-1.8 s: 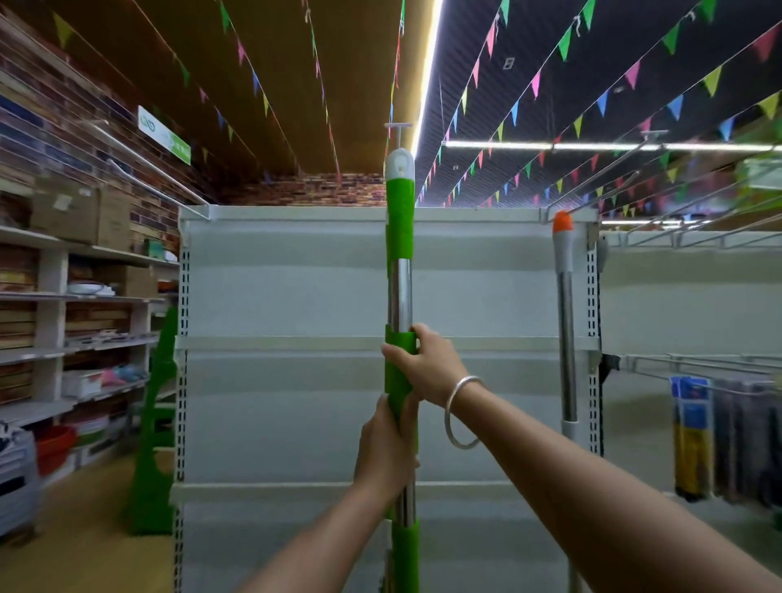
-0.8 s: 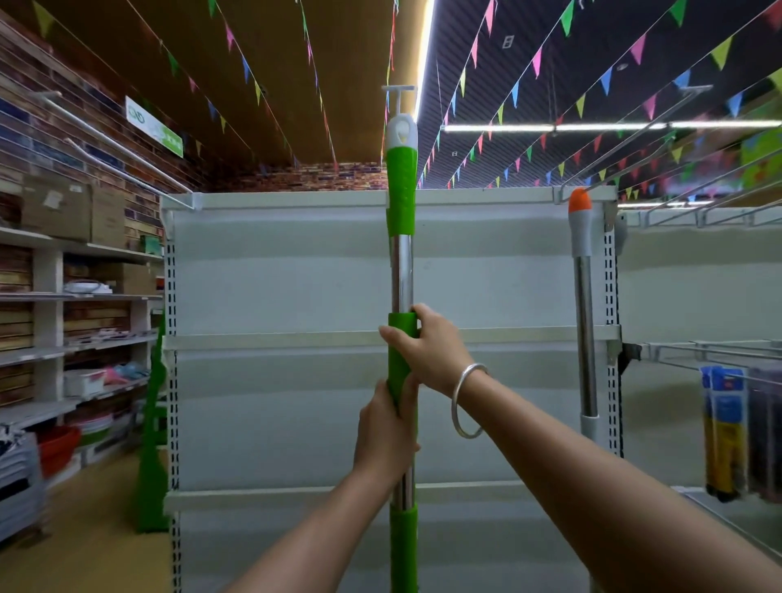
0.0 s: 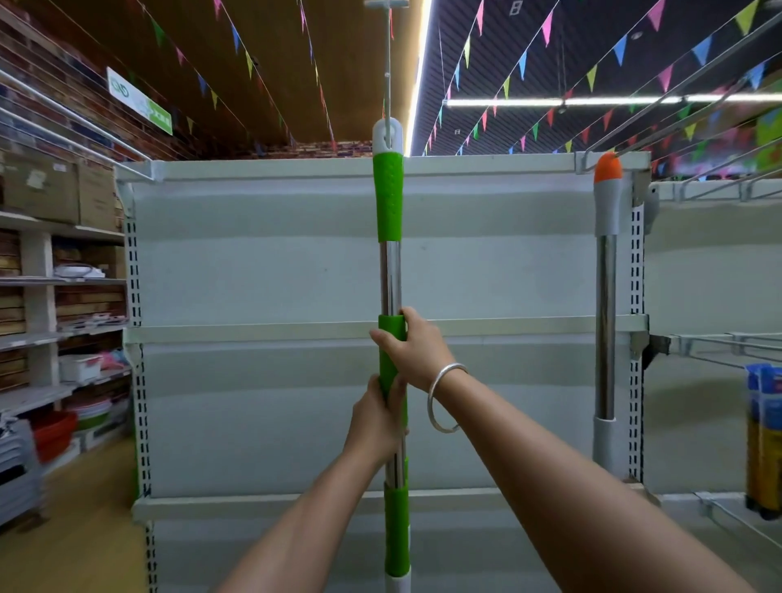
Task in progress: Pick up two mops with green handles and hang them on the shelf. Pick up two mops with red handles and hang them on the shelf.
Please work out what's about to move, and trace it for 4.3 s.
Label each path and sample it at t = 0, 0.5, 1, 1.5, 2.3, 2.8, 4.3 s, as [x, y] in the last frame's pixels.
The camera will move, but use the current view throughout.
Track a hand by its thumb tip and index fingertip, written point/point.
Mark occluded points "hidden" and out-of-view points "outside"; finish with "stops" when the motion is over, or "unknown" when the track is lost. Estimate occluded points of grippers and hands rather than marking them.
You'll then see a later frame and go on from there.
green-handled mop: [392, 363] [397, 367] [411, 392] hidden hidden hidden hidden
left hand: [404, 373]/[399, 389] [412, 378]/[397, 384] [322, 420]/[312, 412] unknown
right hand: [368, 326]/[387, 326] [374, 335]/[416, 300] [311, 384]/[310, 355] outside unknown

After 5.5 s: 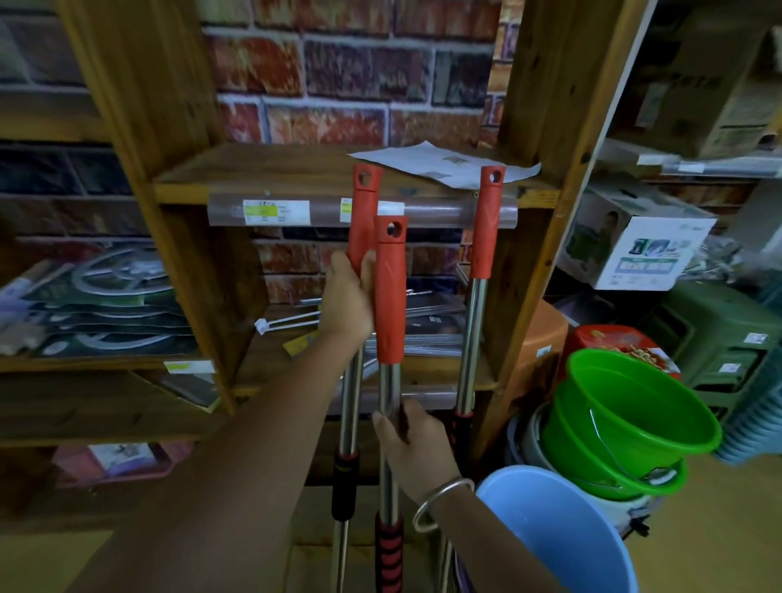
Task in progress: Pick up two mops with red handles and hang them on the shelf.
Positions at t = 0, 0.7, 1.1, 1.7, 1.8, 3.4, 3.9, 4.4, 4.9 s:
red-handled mop with black grip: [349, 428] [314, 514] outside hidden hidden hidden hidden hidden hidden
red-handled mop with red-striped grip: [390, 452] [380, 534] outside hidden hidden hidden hidden hidden hidden
left hand: [364, 261]/[357, 265] [303, 332]/[311, 338] unknown
right hand: [372, 412]/[383, 421] [316, 408]/[337, 400] unknown

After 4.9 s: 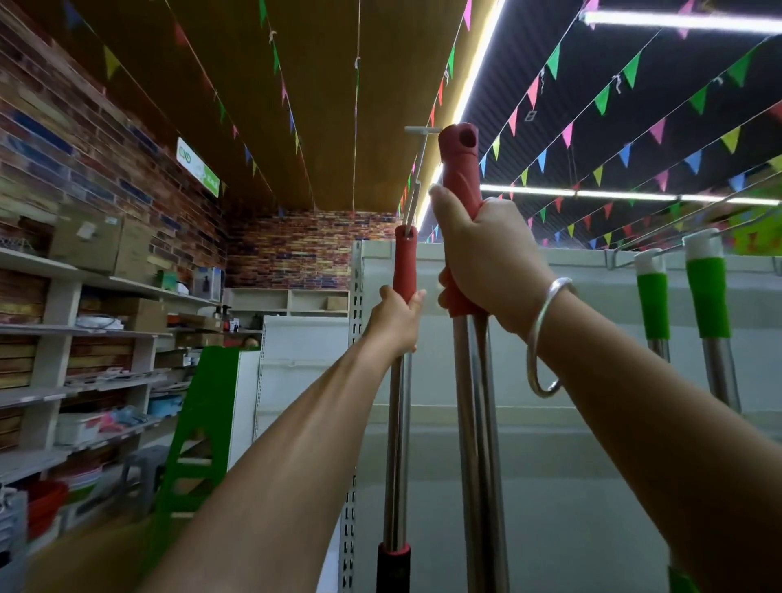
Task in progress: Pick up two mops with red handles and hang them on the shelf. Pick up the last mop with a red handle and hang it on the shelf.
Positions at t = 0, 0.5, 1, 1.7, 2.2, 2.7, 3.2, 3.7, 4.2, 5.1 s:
red-handled mop with black grip: [397, 446] [386, 396] [394, 401] [394, 403] [389, 403] [386, 406] [384, 480] [384, 480] [384, 480] hidden
red-handled mop with red-striped grip: [479, 416] [460, 362] [461, 370] [448, 373] [439, 383] [430, 403] [408, 421] [403, 459] [409, 493] hidden
left hand: [419, 295]/[399, 298] [415, 302]/[394, 296] [414, 294]/[399, 299] [411, 300]/[394, 295] [415, 296]/[403, 298] [413, 298]/[399, 298] [388, 312]/[389, 321] [421, 365]/[415, 341] [424, 358]/[420, 340] outside
right hand: [424, 184]/[438, 225] [401, 176]/[423, 213] [407, 191]/[429, 223] [405, 190]/[427, 220] [392, 216]/[415, 241] [391, 243]/[410, 261] [394, 268]/[407, 273] [394, 287]/[406, 297] [403, 324]/[409, 331] outside

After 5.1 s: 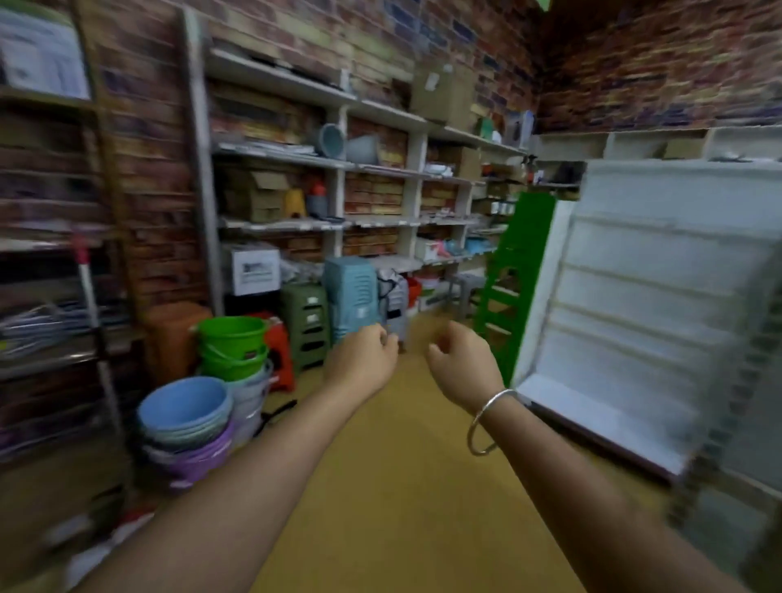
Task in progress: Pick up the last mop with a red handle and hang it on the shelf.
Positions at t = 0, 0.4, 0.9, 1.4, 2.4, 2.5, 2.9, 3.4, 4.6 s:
red-handled mop with ribbed black grip: [105, 373] [105, 373] [105, 373] [105, 373] [81, 371] [83, 371] [100, 328] [205, 319] outside
left hand: [394, 331]/[387, 347] [52, 353]/[48, 369] outside [1, 325]/[5, 337] [19, 331]/[22, 339] [24, 325]/[28, 329] [39, 292]/[37, 297] [148, 252]/[146, 265] [647, 297]/[638, 328]
right hand: [429, 342]/[431, 344] [131, 364]/[144, 366] [58, 350]/[64, 354] [56, 327]/[65, 328] [45, 313]/[53, 312] [46, 311]/[55, 311] [52, 267]/[63, 267] [135, 246]/[144, 250] [673, 307]/[688, 337]

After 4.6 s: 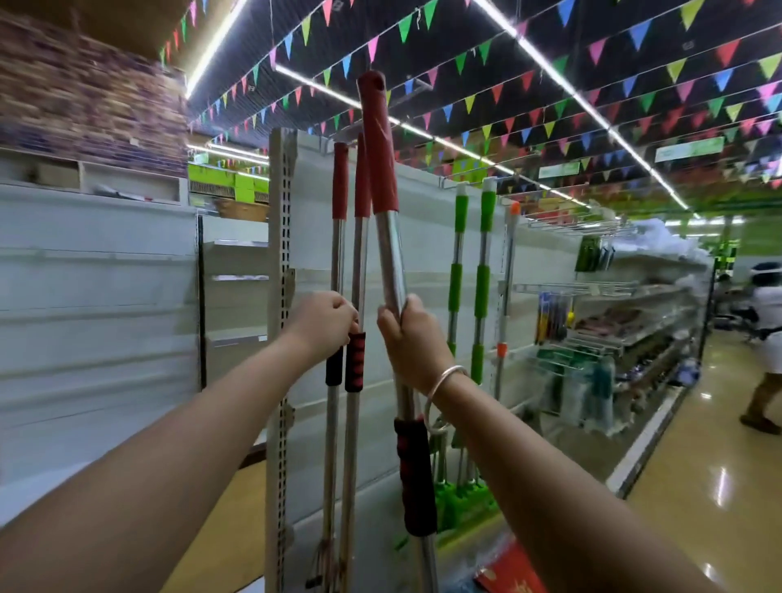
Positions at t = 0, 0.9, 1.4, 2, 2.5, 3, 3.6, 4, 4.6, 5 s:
red-handled mop with ribbed black grip: [411, 422] [393, 339] [405, 334] [392, 338] [377, 338] [378, 342] [382, 352] [375, 355] [384, 357] [384, 357]
left hand: [352, 305]/[362, 321] [372, 257]/[384, 269] [380, 259]/[388, 273] [374, 264]/[387, 272] [348, 274]/[355, 285] [336, 287]/[343, 296] [351, 293]/[362, 303] [358, 295]/[363, 309] [366, 299]/[366, 315] [384, 289]/[384, 303]
right hand: [377, 305]/[382, 316] [388, 267]/[391, 277] [400, 261]/[402, 272] [386, 266]/[396, 278] [370, 271]/[375, 278] [367, 275]/[375, 280] [368, 275]/[374, 286] [370, 284]/[371, 296] [378, 306]/[381, 320] [405, 315]/[404, 320]

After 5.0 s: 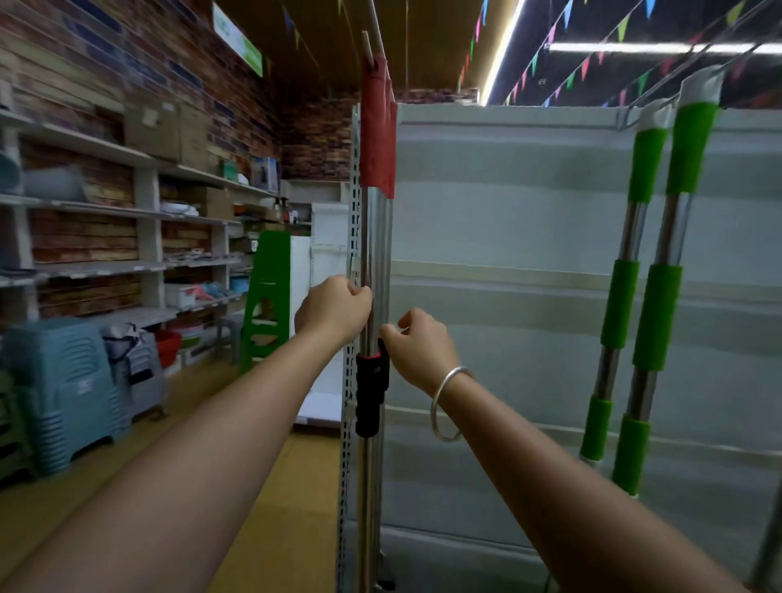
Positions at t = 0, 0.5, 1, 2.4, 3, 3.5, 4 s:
green-handled mop: [653, 336] [653, 336] [653, 336] [653, 336] [653, 336] [653, 336] [657, 319]
left hand: [366, 284]/[361, 303] [380, 216]/[346, 202] [377, 209]/[356, 154] [394, 211]/[368, 170] [591, 292]/[565, 275] [679, 281]/[631, 255] [662, 287]/[634, 279]
right hand: [385, 325]/[394, 334] [387, 279]/[383, 276] [360, 264]/[360, 258] [378, 275]/[379, 271] [612, 309]/[602, 300] [668, 322]/[673, 306] [647, 338]/[632, 331]

